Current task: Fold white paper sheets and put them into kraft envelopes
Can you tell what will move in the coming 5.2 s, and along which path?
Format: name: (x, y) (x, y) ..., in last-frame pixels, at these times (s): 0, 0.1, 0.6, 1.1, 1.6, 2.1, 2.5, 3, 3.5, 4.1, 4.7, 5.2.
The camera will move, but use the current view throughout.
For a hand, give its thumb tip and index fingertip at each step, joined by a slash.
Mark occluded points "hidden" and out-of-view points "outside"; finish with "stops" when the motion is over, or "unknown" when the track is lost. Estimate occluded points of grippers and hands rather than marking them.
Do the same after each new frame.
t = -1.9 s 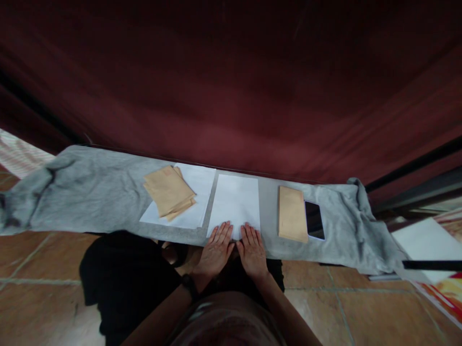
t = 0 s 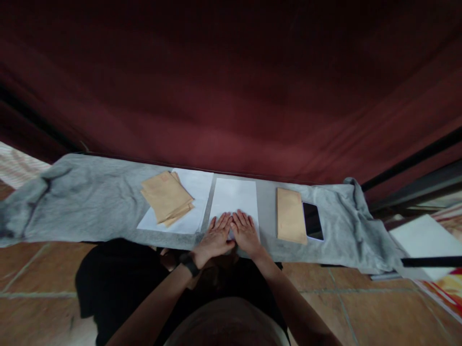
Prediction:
left hand: (229, 240)/(233, 220) (231, 237)/(234, 219) (227, 224)/(228, 210) (222, 221)/(216, 208) (228, 220)/(226, 205) (234, 216)/(236, 205) (233, 212)/(233, 201) (227, 210)/(221, 198) (225, 209)/(216, 198) (224, 208)/(216, 198) (234, 206)/(235, 196) (233, 205)/(233, 194)
right hand: (233, 226)/(232, 215) (234, 224)/(231, 214) (237, 222)/(239, 210) (249, 221)/(258, 210) (246, 219)/(252, 207) (237, 214)/(237, 204) (237, 211)/(238, 201) (243, 209)/(249, 199) (247, 209)/(256, 200) (249, 209)/(257, 201) (237, 205)/(237, 196) (238, 203)/(239, 195)

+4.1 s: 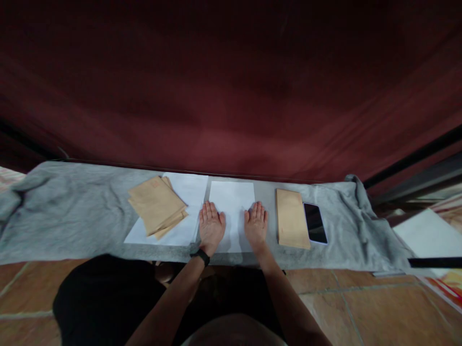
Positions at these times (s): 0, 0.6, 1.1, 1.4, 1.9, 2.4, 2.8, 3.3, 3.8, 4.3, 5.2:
left hand: (220, 215)/(212, 204) (231, 211)/(232, 200) (231, 210)/(230, 198) (229, 209)/(226, 198) (225, 207)/(217, 197) (223, 207)/(216, 196) (225, 206)/(218, 195) (231, 202)/(232, 192) (227, 199)/(222, 188) stops
right hand: (247, 214)/(256, 204) (235, 210)/(235, 200) (235, 208)/(237, 198) (237, 207)/(241, 197) (241, 206)/(250, 197) (245, 206)/(255, 199) (243, 204)/(249, 196) (234, 201)/(234, 193) (240, 196)/(247, 188) (245, 196)/(254, 189) (236, 192)/(240, 184)

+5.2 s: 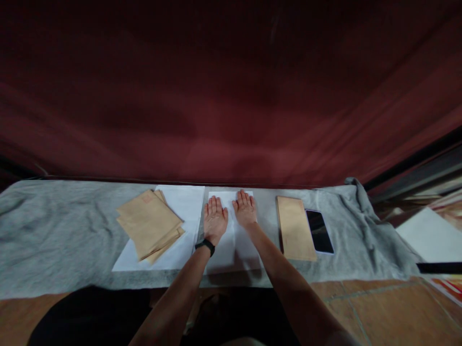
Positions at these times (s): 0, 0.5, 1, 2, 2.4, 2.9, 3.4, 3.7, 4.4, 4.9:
white paper sheet: (232, 230) (232, 230) (232, 230) (227, 250) (229, 235) (231, 234) stops
left hand: (224, 210)/(217, 199) (223, 214)/(218, 203) (217, 254)/(211, 237) (195, 287)/(200, 270) (190, 250)/(193, 243) (209, 251)/(203, 242) (219, 260)/(220, 243) (231, 264)/(237, 244) (229, 261)/(225, 240) (224, 258)/(212, 241)
right hand: (235, 203)/(239, 194) (249, 212)/(255, 202) (255, 249)/(253, 233) (263, 264)/(257, 249) (258, 244)/(254, 244) (258, 242)/(258, 234) (255, 245)/(258, 231) (232, 263)/(232, 243) (239, 261)/(246, 242) (246, 259)/(258, 241)

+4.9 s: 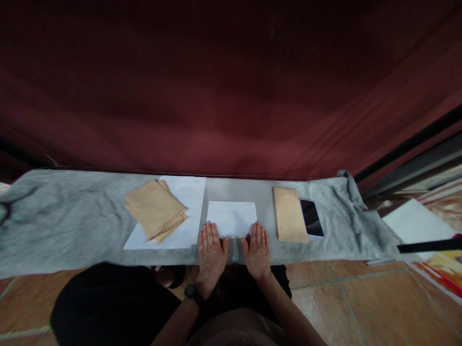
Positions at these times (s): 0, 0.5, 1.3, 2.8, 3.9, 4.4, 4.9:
left hand: (224, 239)/(213, 224) (225, 236)/(218, 220) (229, 235)/(232, 218) unknown
right hand: (244, 240)/(254, 225) (242, 239)/(251, 224) (234, 232)/(236, 219) (248, 231)/(255, 219) (251, 233)/(258, 219) (248, 229)/(251, 215) (232, 222)/(233, 210)

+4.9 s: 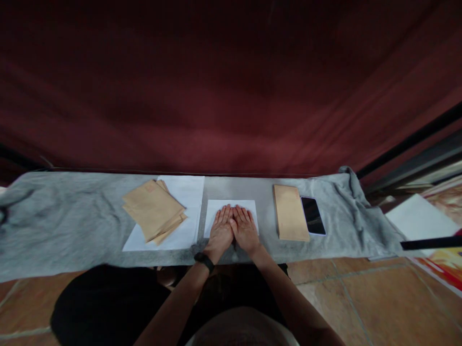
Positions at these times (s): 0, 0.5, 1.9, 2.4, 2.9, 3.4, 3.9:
left hand: (229, 224)/(232, 210) (229, 222)/(228, 208) (220, 219)/(213, 207) (220, 219)/(213, 206) (228, 216)/(224, 204) (228, 213)/(229, 201) (227, 212)/(223, 200)
right hand: (232, 221)/(233, 210) (236, 219)/(238, 208) (250, 222)/(255, 210) (254, 222)/(258, 211) (237, 215)/(239, 204) (232, 211)/(233, 202) (240, 211)/(242, 200)

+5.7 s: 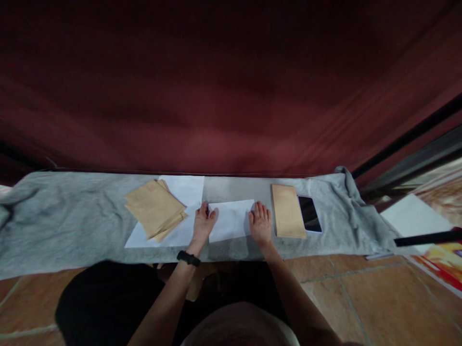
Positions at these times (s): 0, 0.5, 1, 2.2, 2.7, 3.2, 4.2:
white paper sheet: (232, 219) (236, 219) (244, 205) (233, 220) stops
left hand: (215, 211)/(208, 203) (216, 215)/(211, 207) (225, 216)/(223, 212) (216, 224)/(215, 211) (230, 243)/(236, 225) (230, 241)/(236, 225) (225, 237)/(221, 222)
right hand: (252, 214)/(256, 204) (223, 253)/(224, 229) (259, 212)/(249, 208) (234, 239)/(234, 225) (233, 239)/(231, 224) (233, 238)/(233, 223) (237, 237)/(241, 222)

